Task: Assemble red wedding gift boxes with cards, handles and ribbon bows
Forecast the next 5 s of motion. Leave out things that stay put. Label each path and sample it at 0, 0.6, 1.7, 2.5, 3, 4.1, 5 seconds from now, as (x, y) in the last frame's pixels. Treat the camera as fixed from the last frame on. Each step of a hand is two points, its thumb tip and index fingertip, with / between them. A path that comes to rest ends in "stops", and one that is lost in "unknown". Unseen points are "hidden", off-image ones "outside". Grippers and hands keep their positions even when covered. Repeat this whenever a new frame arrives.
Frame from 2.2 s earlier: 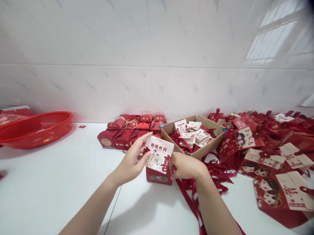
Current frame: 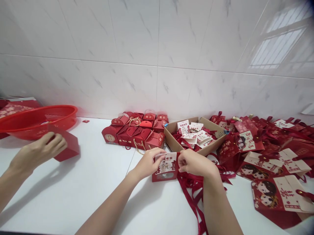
red gift box with window: (165, 169) (165, 170) (162, 172) (165, 184) (165, 181) (148, 165) (166, 164)
white wedding card with couple picture: (166, 163) (166, 164) (164, 166) (166, 181) (166, 179) (148, 163) (164, 163)
gold ribbon handle: hidden hidden hidden (179, 173) (180, 172) (159, 151) (174, 155)
left hand: (164, 156)/(167, 156) (164, 156)/(167, 157) (163, 160)/(159, 160) (169, 174)/(165, 171) (170, 174)/(166, 170) (151, 157)/(148, 158) (154, 164)/(155, 175)
right hand: (183, 170)/(184, 171) (181, 173)/(184, 174) (166, 155)/(169, 156) (171, 169)/(175, 168) (168, 168)/(175, 167) (171, 146)/(171, 148) (181, 145)/(175, 135)

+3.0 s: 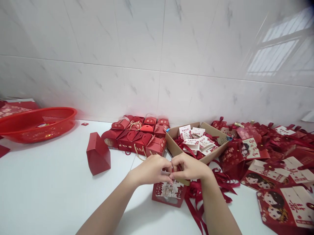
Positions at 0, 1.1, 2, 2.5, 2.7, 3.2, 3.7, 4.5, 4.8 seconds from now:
red gift box with window: (169, 193) (151, 174) (172, 175) (164, 173) (162, 169) (164, 182) (158, 181) (156, 176) (157, 176)
white wedding card with couple picture: (170, 189) (151, 172) (169, 173) (165, 172) (162, 169) (164, 182) (158, 178) (157, 173) (157, 174)
gold ribbon handle: (184, 181) (162, 158) (180, 165) (181, 175) (178, 179) (176, 179) (167, 169) (166, 161) (167, 161)
left hand: (175, 184)/(170, 179) (154, 165)/(150, 166) (159, 175)/(159, 187) (157, 175)/(156, 191) (160, 176)/(156, 191) (158, 170)/(160, 181) (155, 165)/(159, 169) (157, 161)/(157, 164) (158, 162)/(161, 163)
right hand: (172, 178)/(179, 177) (176, 153)/(175, 156) (187, 154)/(181, 143) (178, 171)/(171, 162) (170, 178)/(167, 174) (170, 176)/(162, 176) (167, 169)/(160, 168) (164, 164)/(165, 168) (163, 168)/(164, 167)

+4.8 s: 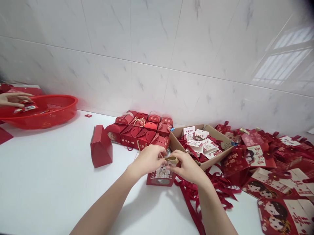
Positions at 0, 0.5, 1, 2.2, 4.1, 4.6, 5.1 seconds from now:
red gift box with window: (161, 174) (162, 176) (167, 174) (179, 175) outside stops
white wedding card with couple picture: (161, 172) (163, 173) (166, 174) (186, 174) outside stops
gold ribbon handle: (172, 160) (172, 161) (174, 166) (202, 168) hidden hidden hidden
left hand: (163, 160)/(165, 161) (163, 160)/(166, 161) (164, 167)/(165, 170) (156, 154)/(149, 129) unknown
right hand: (167, 166)/(169, 166) (165, 164)/(173, 167) (169, 172)/(173, 171) (193, 166)/(189, 167) outside (279, 233)/(280, 225) outside/(268, 230)

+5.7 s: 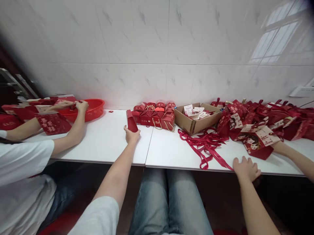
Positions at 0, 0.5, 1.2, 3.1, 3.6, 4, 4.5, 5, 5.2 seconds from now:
red gift box with window: (132, 122) (165, 134) (175, 131) (178, 107) (184, 106) stops
left hand: (139, 131)/(126, 126) (161, 153)/(160, 138) (161, 148)/(163, 143) (170, 112)/(172, 101) (170, 117)/(172, 98) (173, 116)/(176, 97) (172, 118)/(174, 98) (171, 117)/(176, 95) (172, 117)/(176, 95)
right hand: (236, 158)/(241, 157) (193, 145)/(196, 137) (181, 130)/(181, 127) (184, 104)/(184, 113) (192, 108)/(186, 108) (193, 108)/(189, 110) (193, 110)/(189, 102) unknown

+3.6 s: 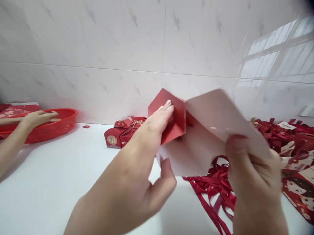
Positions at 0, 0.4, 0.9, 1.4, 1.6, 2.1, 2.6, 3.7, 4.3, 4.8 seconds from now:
red gift box with window: (199, 134) (199, 134) (203, 138) (202, 135) (203, 136) (201, 134) (187, 131) (172, 164) (170, 167) (164, 172)
left hand: (166, 164)/(172, 115) (173, 162)/(183, 113) (170, 168)/(180, 115) (169, 167)/(189, 105) (171, 167)/(189, 107) (172, 165)/(182, 110) (174, 150)/(177, 110) (166, 126)/(169, 116) (169, 147)/(170, 144) (161, 156)/(158, 160)
right hand: (225, 143)/(207, 140) (227, 142)/(215, 146) (228, 149)/(220, 129) unknown

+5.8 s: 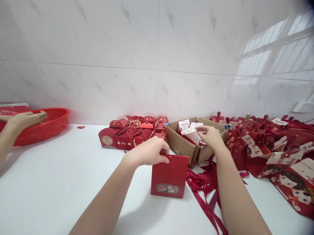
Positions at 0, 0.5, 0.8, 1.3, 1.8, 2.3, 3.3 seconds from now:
red gift box with window: (170, 176) (168, 176) (161, 178) (162, 178) (165, 178) stops
white wedding card with couple picture: (190, 131) (178, 144) (177, 170) (178, 167) (175, 169) (170, 168) (169, 167)
left hand: (168, 162)/(167, 162) (169, 166)/(156, 161) (170, 162)/(172, 150) (166, 162)/(159, 162) (159, 165)/(162, 158) (154, 160)/(163, 156) (158, 160)/(161, 157)
right hand: (199, 132)/(195, 130) (187, 152)/(189, 158) (200, 193)/(196, 193) (174, 150)/(169, 152) (177, 160)/(173, 162) (174, 157)/(173, 164) (173, 160)/(169, 164)

